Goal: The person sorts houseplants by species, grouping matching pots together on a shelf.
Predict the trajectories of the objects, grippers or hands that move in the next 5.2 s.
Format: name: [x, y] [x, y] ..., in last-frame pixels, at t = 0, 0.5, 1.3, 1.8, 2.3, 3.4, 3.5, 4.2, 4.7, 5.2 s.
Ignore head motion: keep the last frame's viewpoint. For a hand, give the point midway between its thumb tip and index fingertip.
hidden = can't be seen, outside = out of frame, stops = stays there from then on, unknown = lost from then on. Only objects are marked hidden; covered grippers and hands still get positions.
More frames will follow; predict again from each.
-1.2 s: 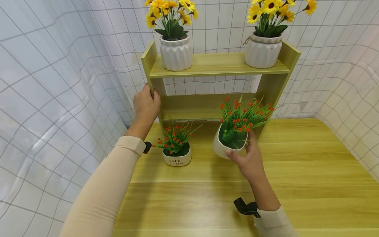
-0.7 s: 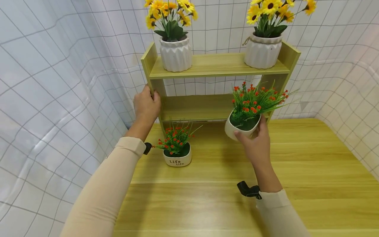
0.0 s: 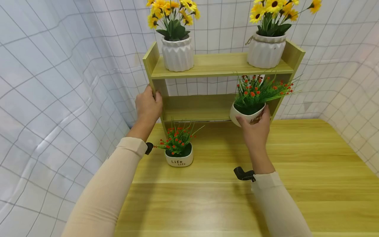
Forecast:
white oval pot with small red flowers: [249, 107] [250, 102] [250, 97] stops
right hand: [244, 107] [243, 102] [244, 97] [245, 99] [217, 128] [184, 149] [183, 149] [180, 150] stops

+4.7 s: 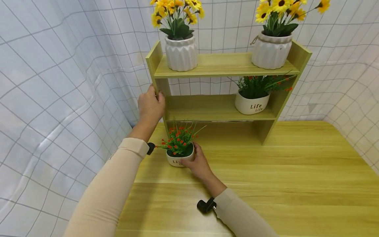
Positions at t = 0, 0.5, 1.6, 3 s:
white oval pot with small red flowers: [181, 151] [181, 151] [201, 138] [194, 107]
right hand: [181, 150] [181, 150] [202, 139] [196, 108]

